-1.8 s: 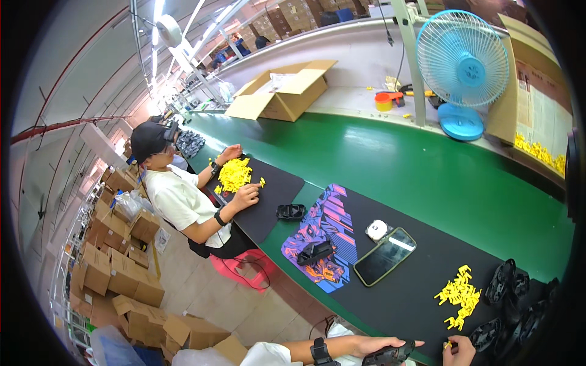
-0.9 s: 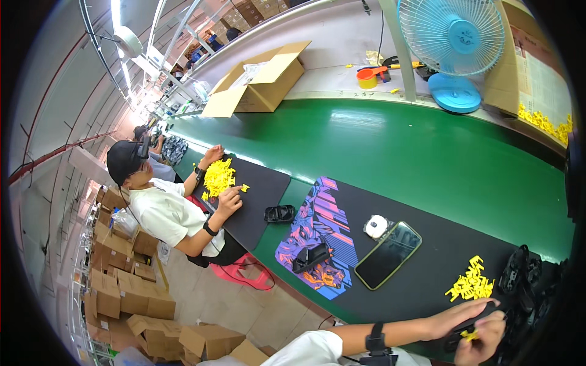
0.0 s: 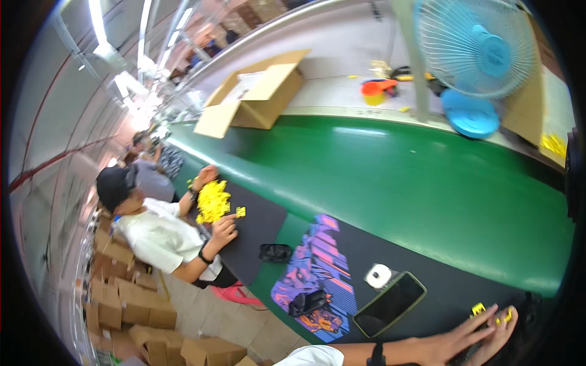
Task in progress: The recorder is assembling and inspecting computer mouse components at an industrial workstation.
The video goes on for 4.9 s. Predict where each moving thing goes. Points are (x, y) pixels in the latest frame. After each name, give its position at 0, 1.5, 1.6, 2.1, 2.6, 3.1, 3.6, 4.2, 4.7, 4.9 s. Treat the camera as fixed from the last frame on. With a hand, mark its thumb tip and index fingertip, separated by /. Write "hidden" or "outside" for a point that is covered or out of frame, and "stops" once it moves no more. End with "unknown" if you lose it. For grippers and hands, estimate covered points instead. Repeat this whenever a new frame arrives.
black mouse shell: (469, 348) (421, 340) (419, 340) (418, 340) (421, 343) (421, 343) (423, 348) (442, 327) (454, 314) (454, 315)
yellow plastic button piece: (504, 318) (420, 354) (417, 354) (416, 354) (418, 357) (416, 358) hidden hidden hidden hidden
left hand: outside/(489, 324) outside/(432, 318) outside/(428, 318) outside/(430, 318) outside/(435, 322) (419, 350)/(424, 327) outside/(435, 330) (445, 352)/(457, 306) (453, 325)/(468, 300) (451, 323)/(469, 302)
right hand: (499, 316)/(505, 304) (419, 365)/(425, 357) outside/(423, 356) (416, 365)/(422, 357) outside/(423, 358) outside/(414, 364) outside/(418, 365) (448, 343)/(447, 334) (438, 346)/(452, 318) (443, 341)/(456, 317)

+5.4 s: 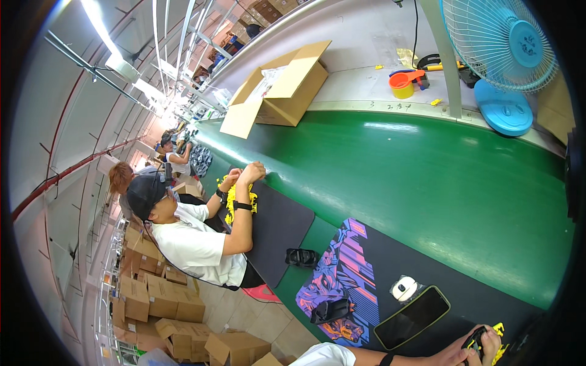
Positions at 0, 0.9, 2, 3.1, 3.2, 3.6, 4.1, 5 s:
left hand: (466, 353)/(489, 333) (470, 351)/(487, 331) outside outside/(388, 360) (376, 365)/(385, 356) outside/(395, 365) outside outside

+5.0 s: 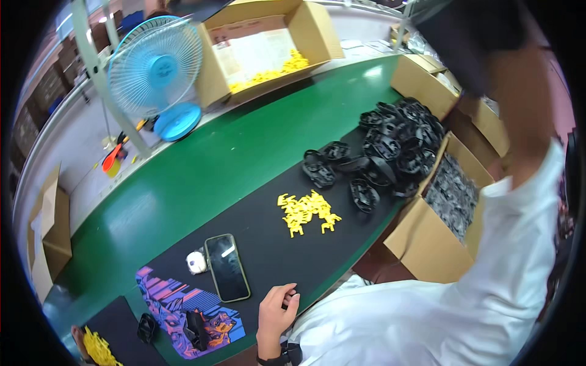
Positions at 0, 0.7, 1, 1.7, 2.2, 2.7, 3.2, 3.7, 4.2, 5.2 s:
black mouse shell: (197, 7) (230, 167) stops
left hand: (296, 296)/(293, 286) (286, 296)/(286, 290) (283, 299)/(284, 294) (285, 299)/(287, 295) (297, 309)/(296, 312) (325, 365)/(318, 365) outside unknown
right hand: (192, 91)/(196, 62) (285, 195)/(283, 185) (382, 276)/(386, 266) (336, 259)/(341, 255) (202, 268)/(201, 263) (219, 241)/(218, 238) (362, 266)/(362, 265) (381, 260)/(375, 264) (382, 214)/(370, 217) (312, 164)/(294, 155)

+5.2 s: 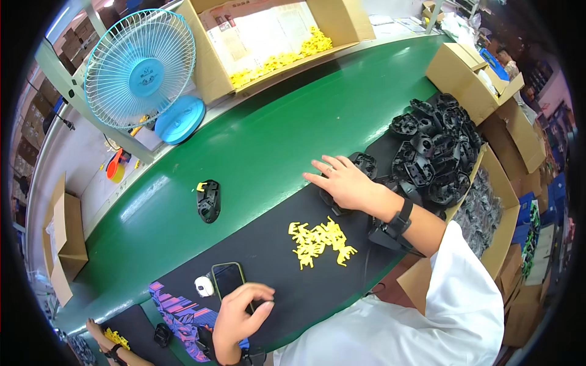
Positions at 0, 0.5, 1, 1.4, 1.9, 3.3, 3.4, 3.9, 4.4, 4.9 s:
black mouse shell: (332, 198) (267, 294) (273, 309) (275, 327) (260, 313) (314, 312) (313, 316) (319, 332) (334, 307) (317, 309)
yellow plastic button piece: hidden hidden hidden hidden hidden (324, 317) (321, 327) (327, 337) (339, 316) (317, 319)
left hand: (271, 303)/(267, 298) (254, 291)/(276, 252) (256, 307)/(280, 299) (267, 314)/(293, 323) (229, 295)/(268, 298) (324, 329)/(287, 293) (331, 327)/(289, 297) (340, 337)/(289, 314) (351, 320)/(305, 287) (341, 324)/(297, 298)
right hand: (330, 184)/(310, 173) (296, 302)/(274, 299) (381, 246)/(391, 232) (394, 254)/(407, 247) (395, 280)/(389, 272) (337, 321)/(326, 315) (333, 327)/(323, 324) (341, 333)/(332, 335) (356, 312)/(346, 315) (349, 293)/(338, 295)

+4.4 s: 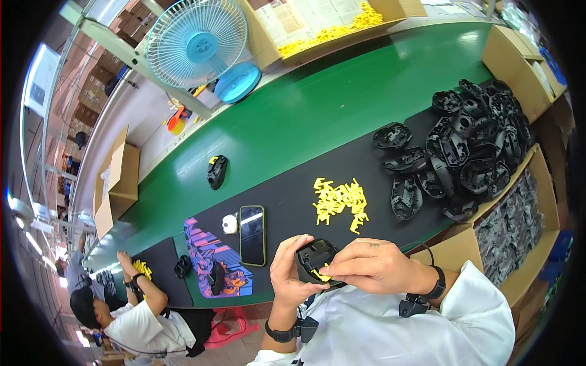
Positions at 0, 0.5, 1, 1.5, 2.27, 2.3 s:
black mouse shell: (318, 262) (300, 269) (251, 315) (260, 327) (255, 364) (254, 364)
yellow plastic button piece: (321, 274) (300, 269) hidden hidden hidden hidden
left hand: (336, 285)/(305, 237) (321, 283)/(283, 237) (273, 322)/(242, 302) (294, 340)/(247, 311) outside/(234, 359) outside/(233, 360)
right hand: (342, 278)/(325, 273) (342, 255)/(329, 253) (297, 272)/(271, 282) (304, 287)/(284, 290) (287, 329)/(269, 333) (285, 332)/(267, 337)

